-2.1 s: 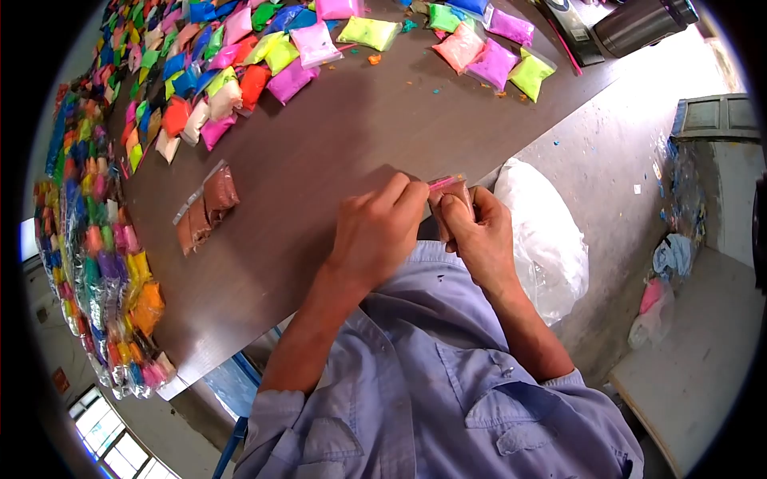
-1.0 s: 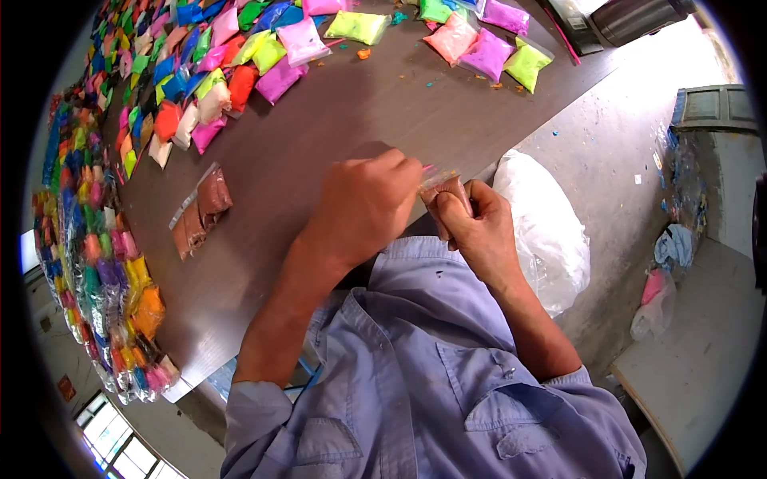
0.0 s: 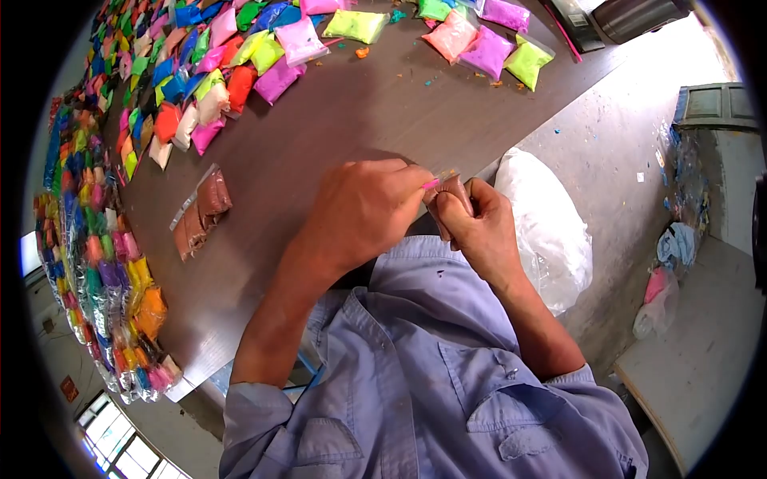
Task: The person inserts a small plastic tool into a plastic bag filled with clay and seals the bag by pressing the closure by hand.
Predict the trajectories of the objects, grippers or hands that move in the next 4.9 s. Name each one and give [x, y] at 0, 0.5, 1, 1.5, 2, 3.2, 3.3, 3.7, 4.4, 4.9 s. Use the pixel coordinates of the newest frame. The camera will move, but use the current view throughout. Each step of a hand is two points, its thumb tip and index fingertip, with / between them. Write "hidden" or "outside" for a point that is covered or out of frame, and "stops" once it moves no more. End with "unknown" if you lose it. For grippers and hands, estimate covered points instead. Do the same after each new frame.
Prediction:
small pink plastic tool: [429, 184] [443, 164] [444, 176] [447, 177] [452, 172] [445, 174] [441, 167] [441, 170] [443, 180] [439, 182]
left hand: [414, 188]/[418, 184] [428, 179]/[428, 175] [426, 186]/[427, 184] [426, 185]/[430, 182] [434, 180]/[435, 177] [431, 187]/[429, 187] [430, 185]/[428, 185] [427, 180]/[427, 181] [419, 193]/[426, 188] [412, 199]/[425, 187]

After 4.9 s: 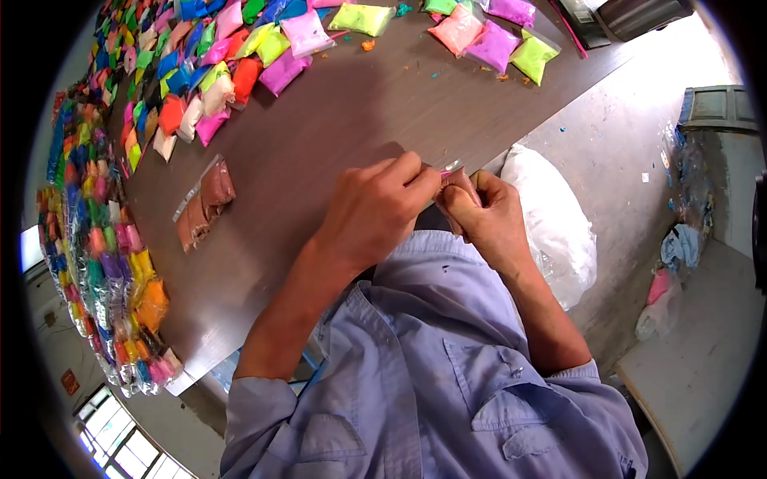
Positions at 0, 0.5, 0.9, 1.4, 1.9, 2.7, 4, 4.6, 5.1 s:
small pink plastic tool: [445, 174] [435, 179] [438, 177] [437, 181] [442, 178] [438, 187] [433, 198] [431, 190] [439, 181]
left hand: [417, 190]/[430, 178] [408, 196]/[428, 179] [407, 196]/[429, 181] [411, 201]/[432, 182] [417, 198]/[432, 182] [413, 201]/[430, 188] [409, 214]/[426, 201] [406, 209]/[421, 194] [418, 204]/[426, 191]

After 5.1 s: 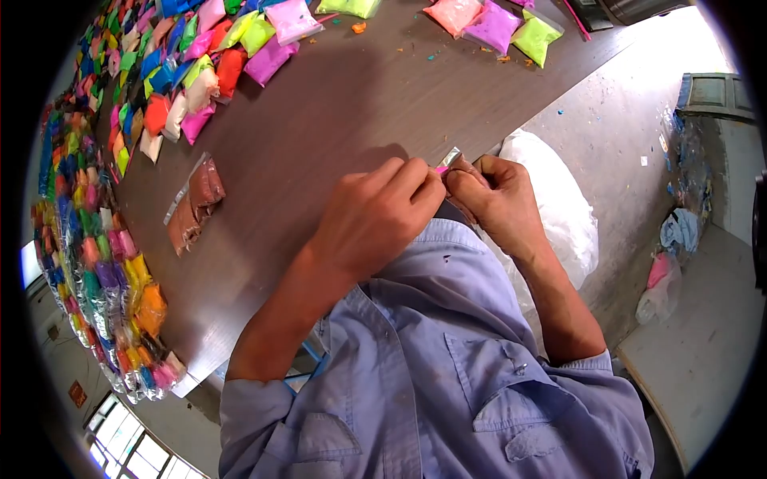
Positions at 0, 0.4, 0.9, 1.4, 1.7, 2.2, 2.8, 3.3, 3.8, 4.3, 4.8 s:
small pink plastic tool: [440, 170] [436, 173] [433, 178] [434, 177] [443, 166] [438, 173] [431, 164] [431, 180] [424, 177] [429, 189] [405, 167]
left hand: [419, 194]/[427, 181] [417, 197]/[423, 186] [415, 199]/[423, 191] [414, 201]/[422, 186] [426, 193]/[435, 177] [422, 194]/[431, 177] [408, 181]/[422, 165] [410, 197]/[422, 185] [408, 192]/[418, 185] [414, 204]/[417, 199] [393, 183]/[397, 178]

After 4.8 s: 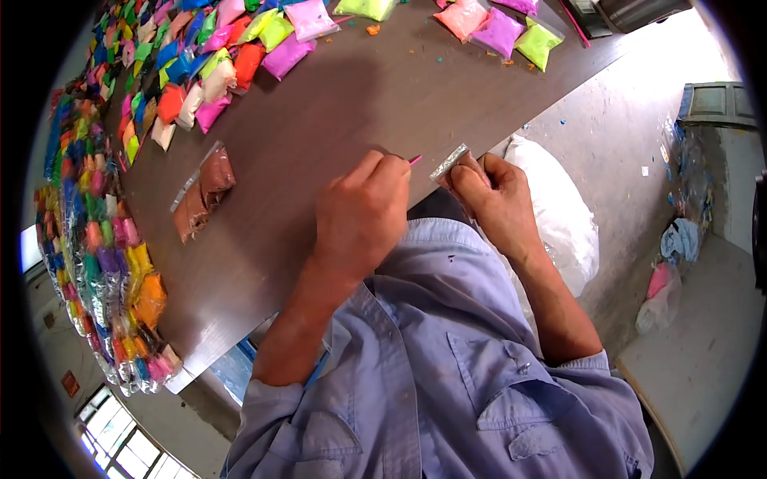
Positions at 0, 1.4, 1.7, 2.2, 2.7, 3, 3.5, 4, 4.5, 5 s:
small plastic bag of brown clay: [459, 168] [479, 176] [445, 185] [429, 193] [442, 187] [443, 186] [445, 187] [446, 182] [438, 181] [439, 180]
small pink plastic tool: [413, 160] [414, 141] [381, 159] [398, 182] [433, 193] [435, 189] [433, 184] [435, 189] [430, 202] [419, 179]
left hand: [402, 176]/[406, 170] [401, 146]/[399, 140] [371, 167]/[367, 169] [385, 192]/[384, 193] [417, 202]/[419, 201] [415, 195]/[417, 195] [411, 194]/[419, 189] [420, 206]/[421, 201] [411, 217]/[419, 209] [400, 195]/[407, 187]
right hand: [456, 169]/[471, 194] [467, 195]/[468, 183] [453, 193]/[460, 161] [426, 216]/[443, 168] [445, 202]/[450, 194] [442, 199]/[435, 206] [446, 199]/[438, 206] [447, 188]/[438, 200] [448, 188]/[435, 211] [456, 185]/[443, 207]

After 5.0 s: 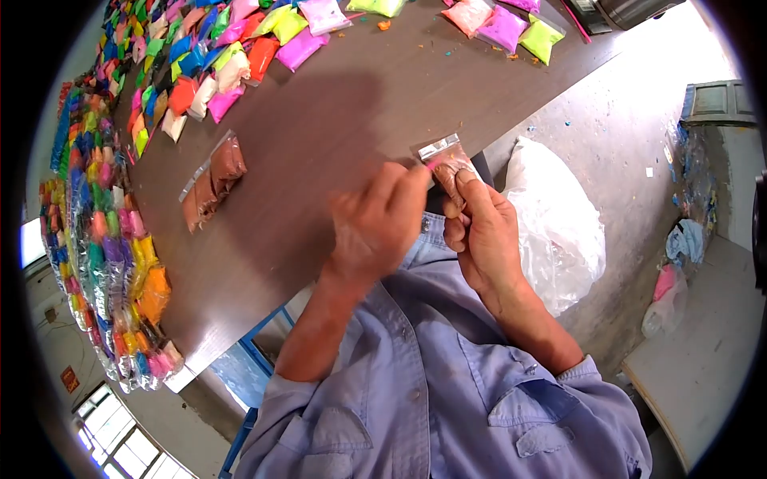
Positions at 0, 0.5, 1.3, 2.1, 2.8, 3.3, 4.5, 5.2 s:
small pink plastic tool: [430, 165] [425, 160] [421, 159] [421, 165] [421, 164] [426, 172] [452, 185] [449, 183]
left hand: [411, 181]/[418, 173] [412, 169]/[410, 165] [403, 164]/[405, 157] [406, 172]/[408, 165] [408, 166]/[407, 160] [416, 174]/[411, 174] [434, 184]/[430, 188] [430, 181]/[426, 187]
right hand: [466, 172]/[453, 193] [460, 172]/[450, 193] [444, 191]/[445, 158] [447, 202]/[448, 154] [447, 197]/[435, 157] stops

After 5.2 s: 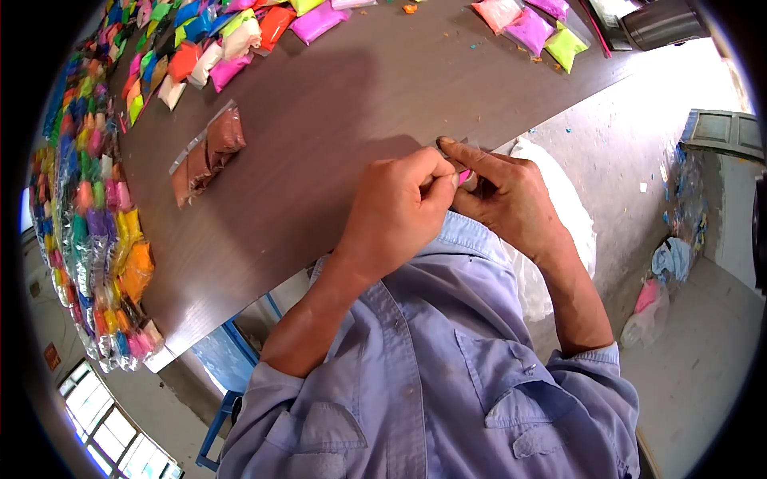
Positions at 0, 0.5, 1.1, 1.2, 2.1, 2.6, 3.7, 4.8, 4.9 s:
small plastic bag of brown clay: [465, 174] [460, 174] [460, 172] [458, 174] [468, 191] [462, 188] [465, 185] [472, 187] [472, 185]
small pink plastic tool: [463, 177] [447, 165] [438, 167] [424, 164] [456, 166] [452, 181] [451, 182] [445, 174] [457, 189]
left hand: [444, 174]/[439, 179] [432, 162]/[425, 166] [423, 170]/[421, 172] [408, 167]/[406, 169] [439, 167]/[437, 166] [436, 184]/[433, 186] [427, 205]/[436, 196] [422, 193]/[432, 187] [432, 203]/[442, 201]
right hand: [457, 194]/[448, 147] [454, 193]/[446, 146] [455, 193]/[449, 143] [453, 193]/[449, 145] [469, 173]/[451, 154] [471, 171]/[451, 152] [468, 169]/[454, 153] [478, 172]/[466, 157] [477, 171]/[467, 157]

